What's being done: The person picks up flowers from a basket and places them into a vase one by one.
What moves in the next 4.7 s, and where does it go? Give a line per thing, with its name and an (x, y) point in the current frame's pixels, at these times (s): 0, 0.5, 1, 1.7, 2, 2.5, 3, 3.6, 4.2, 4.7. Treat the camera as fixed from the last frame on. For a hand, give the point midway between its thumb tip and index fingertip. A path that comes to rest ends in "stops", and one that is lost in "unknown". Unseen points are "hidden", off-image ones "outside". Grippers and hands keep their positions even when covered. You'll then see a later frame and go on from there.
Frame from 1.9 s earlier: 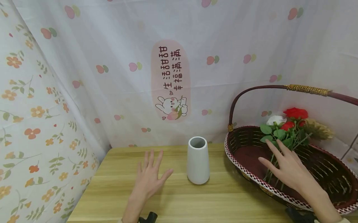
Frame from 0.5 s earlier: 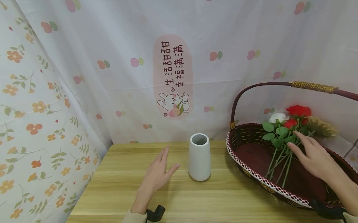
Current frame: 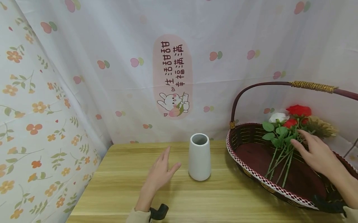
pale yellow sunflower: (319, 128) (319, 128) (319, 128) (319, 128) (319, 128) (319, 128) (320, 128) (324, 127) (327, 121) (323, 110)
left hand: (177, 155) (181, 155) (185, 155) unknown
right hand: (299, 135) (305, 135) (310, 136) (307, 141) (305, 142) (301, 142) (300, 143) (303, 141) (305, 137) (306, 128)

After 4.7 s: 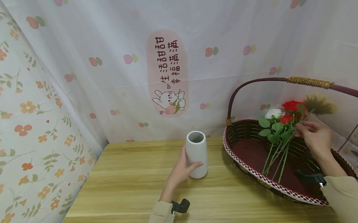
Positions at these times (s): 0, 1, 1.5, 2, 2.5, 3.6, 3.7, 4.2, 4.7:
pale yellow sunflower: (319, 106) (310, 96) (299, 94) (286, 94) (277, 94) (266, 82) (266, 80) (266, 72) (266, 66)
right hand: (302, 124) (295, 117) (286, 116) (277, 117) (269, 118) (257, 109) (257, 107) (254, 100) (249, 94)

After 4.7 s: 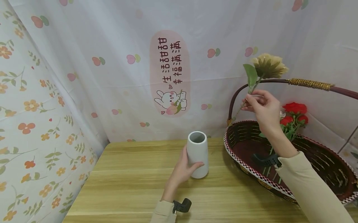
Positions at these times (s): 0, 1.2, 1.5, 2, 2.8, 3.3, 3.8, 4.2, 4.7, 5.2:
pale yellow sunflower: (268, 68) (263, 62) (253, 64) (240, 68) (225, 68) (215, 68) (205, 70) (197, 77) (191, 84) (185, 92)
right hand: (251, 95) (242, 90) (235, 93) (226, 97) (218, 99) (212, 97) (205, 100) (201, 105) (198, 110) (195, 117)

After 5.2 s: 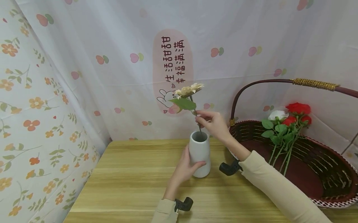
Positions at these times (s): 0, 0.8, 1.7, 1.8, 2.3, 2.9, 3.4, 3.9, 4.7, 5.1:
pale yellow sunflower: (189, 91) (181, 101) (181, 106) stops
right hand: (198, 116) (192, 124) (192, 130) (192, 130) (193, 129) (198, 128) (204, 127) (211, 128) (224, 128) (234, 125)

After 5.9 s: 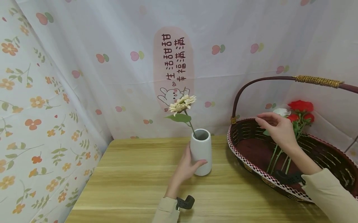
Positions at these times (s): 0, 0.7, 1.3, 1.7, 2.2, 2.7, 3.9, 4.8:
red rose: (309, 118) (309, 118) (309, 118) (309, 118) (309, 118) (309, 118) (309, 117) (319, 109)
right hand: (261, 119) (283, 118) (304, 120) (308, 123) (307, 131) (302, 136) (301, 140) (306, 136)

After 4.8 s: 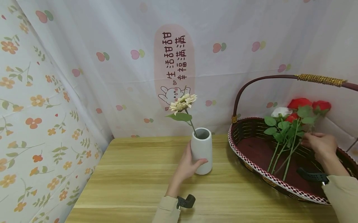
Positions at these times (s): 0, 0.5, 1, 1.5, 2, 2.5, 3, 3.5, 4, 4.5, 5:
red rose: (321, 108) (320, 100) (311, 93) (315, 88) (308, 87) (293, 89) (282, 88) (268, 86) (257, 82) (254, 73) (261, 59)
right hand: (308, 135) (306, 131) (302, 125) (303, 120) (296, 118) (281, 121) (271, 124) (259, 123) (251, 121) (249, 114) (250, 102)

